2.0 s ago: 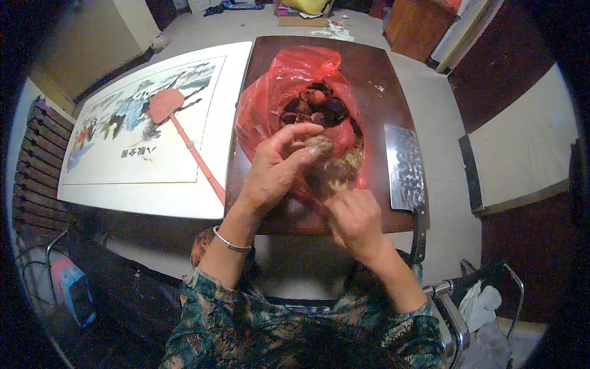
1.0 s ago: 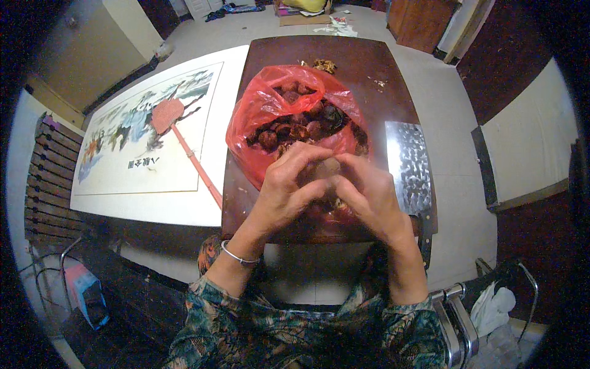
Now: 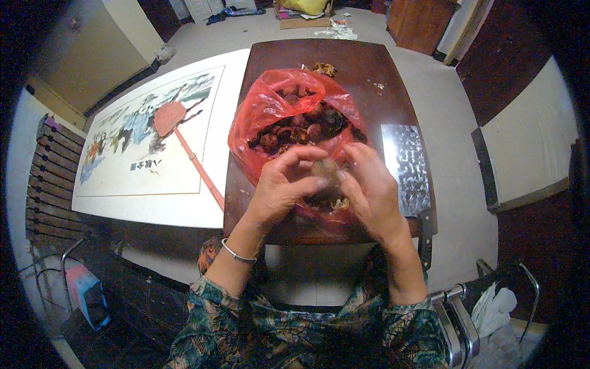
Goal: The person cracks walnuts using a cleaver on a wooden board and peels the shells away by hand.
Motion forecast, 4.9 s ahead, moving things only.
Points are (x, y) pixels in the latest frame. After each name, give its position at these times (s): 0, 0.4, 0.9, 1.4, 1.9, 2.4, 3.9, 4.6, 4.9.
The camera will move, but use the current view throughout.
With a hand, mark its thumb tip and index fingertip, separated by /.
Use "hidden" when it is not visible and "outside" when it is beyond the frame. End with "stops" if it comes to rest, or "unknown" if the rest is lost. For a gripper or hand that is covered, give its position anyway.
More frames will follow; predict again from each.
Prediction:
cracked walnut: (324, 170) (325, 174) (323, 173) (306, 153) (318, 164) (329, 175) (319, 174) (327, 169) (321, 166)
left hand: (321, 183)/(323, 156) (322, 186)/(324, 161) (319, 181)/(323, 160) (301, 162)/(304, 132) (314, 175)/(319, 144) (320, 190)/(330, 160) (304, 154)/(316, 147) (320, 166)/(324, 156) (330, 172)/(323, 161)
right hand: (345, 171)/(349, 149) (338, 175)/(337, 161) (342, 171)/(338, 158) (343, 171)/(344, 155) (347, 164)/(344, 153) (331, 181)/(338, 165) (324, 185)/(325, 178) (328, 185)/(336, 154) (329, 188)/(338, 157)

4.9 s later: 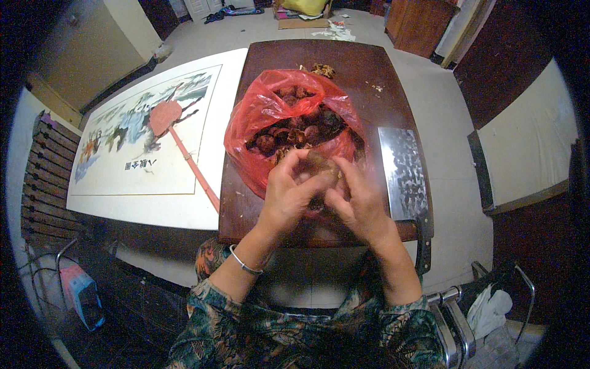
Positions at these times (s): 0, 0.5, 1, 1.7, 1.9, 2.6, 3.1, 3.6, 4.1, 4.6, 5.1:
red plastic bag of walnuts: (295, 138) (295, 138) (295, 138) (295, 138) (295, 138) (297, 155) (289, 141) stops
cracked walnut: (320, 168) (327, 177) (320, 167) (307, 159) (311, 161) (229, 166) (228, 246) (283, 217) (277, 205) (270, 192) (263, 177)
left hand: (329, 174)/(322, 163) (323, 181)/(321, 161) (310, 169)/(311, 145) (299, 162)/(308, 145) (307, 165)/(316, 145) (224, 172)/(230, 143) (232, 248)/(232, 229) (282, 217)/(278, 207) (271, 207)/(269, 187) (267, 216)/(265, 198) (259, 180)/(263, 164)
right hand: (328, 190)/(338, 159) (327, 193)/(331, 163) (335, 177)/(337, 154) (341, 174)/(331, 155) (344, 167)/(335, 151) (355, 221)/(349, 215) (339, 256)/(340, 254) (327, 267)/(326, 259) (307, 257)/(307, 253) (300, 258)/(300, 255) (372, 193)/(377, 175)

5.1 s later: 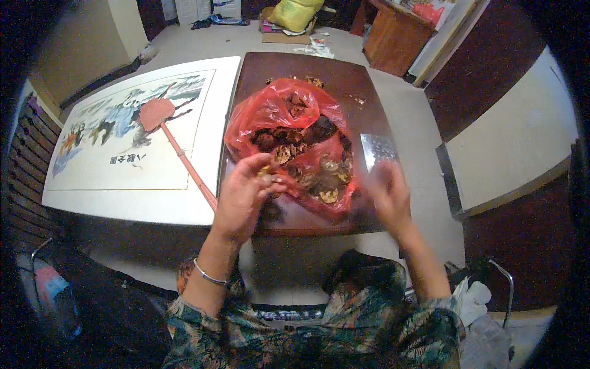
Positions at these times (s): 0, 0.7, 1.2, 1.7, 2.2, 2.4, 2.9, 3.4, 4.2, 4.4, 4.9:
cracked walnut: (268, 171) (337, 195) (313, 187) (313, 191) stops
left hand: (266, 172)/(268, 159) (326, 198)/(327, 184) (306, 191)/(306, 182) (310, 193)/(309, 185) (309, 197)/(308, 190) (308, 194)/(307, 188) (308, 194)/(307, 188) (308, 196)/(307, 190) (310, 202)/(308, 194) (309, 203)/(309, 196) (305, 200)/(304, 192)
right hand: (360, 189)/(364, 174) (343, 200)/(348, 185) (339, 188)/(335, 182) (333, 187)/(331, 183) (323, 199)/(323, 193) stops

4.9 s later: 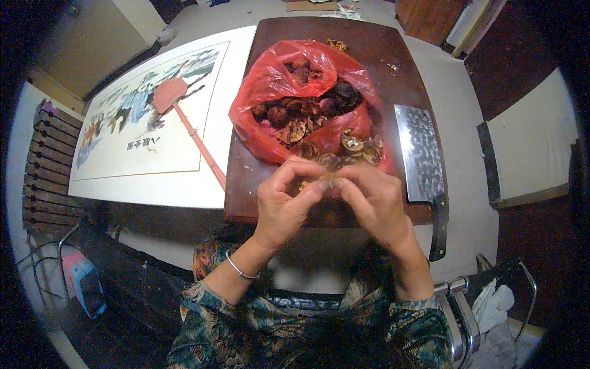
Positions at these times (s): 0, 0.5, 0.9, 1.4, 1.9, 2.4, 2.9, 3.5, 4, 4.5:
cracked walnut: (331, 179) (331, 182) (335, 181) (344, 179) (338, 186) (310, 157) (329, 170) (346, 167) (344, 174) (340, 177)
left hand: (321, 184)/(320, 174) (322, 185)/(321, 176) (324, 185)/(327, 176) (330, 192)/(337, 174) (330, 208)/(337, 187) (305, 165)/(306, 150) (324, 176)/(324, 158) (324, 161)/(327, 161) (334, 172)/(339, 164) (335, 174)/(338, 168)
right hand: (341, 184)/(342, 177) (345, 181)/(347, 178) (343, 182)/(346, 172) (343, 182)/(335, 150) (342, 194)/(320, 168) (335, 186)/(327, 169) (341, 178)/(342, 163) (352, 171)/(351, 153) (351, 175)/(352, 165) (349, 181)/(353, 174)

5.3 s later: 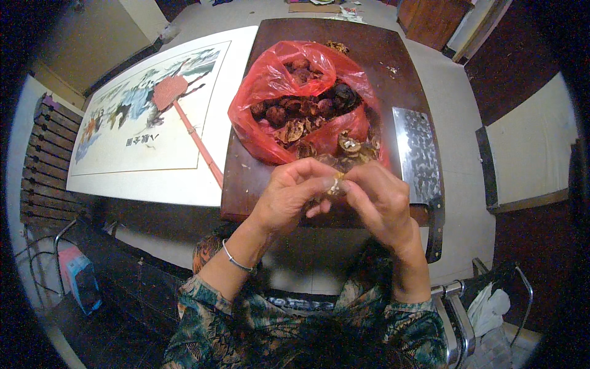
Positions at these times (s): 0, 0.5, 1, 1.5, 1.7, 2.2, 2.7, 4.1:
left hand: (330, 178)/(335, 177) (330, 178)/(334, 180) (328, 179)/(334, 179) (329, 182)/(332, 180) (327, 179)/(331, 176) (328, 184)/(331, 177) (330, 184)/(333, 171) (323, 174)/(330, 163)

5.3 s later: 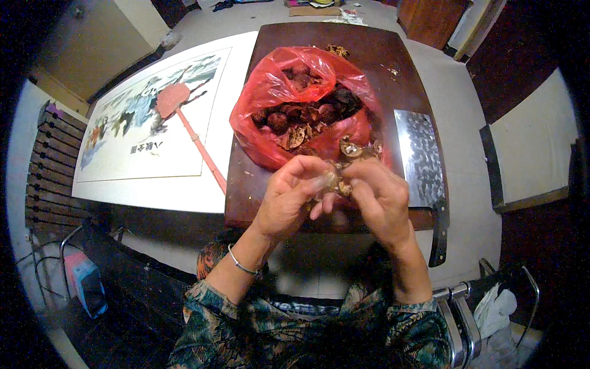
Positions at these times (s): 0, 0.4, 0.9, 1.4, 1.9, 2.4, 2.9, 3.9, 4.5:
right hand: (352, 179)/(350, 175) (342, 188)/(342, 179) (342, 186)/(341, 184) (343, 184)/(342, 181) (345, 180)/(350, 178) (347, 181)/(347, 176) (345, 186)/(345, 183) stops

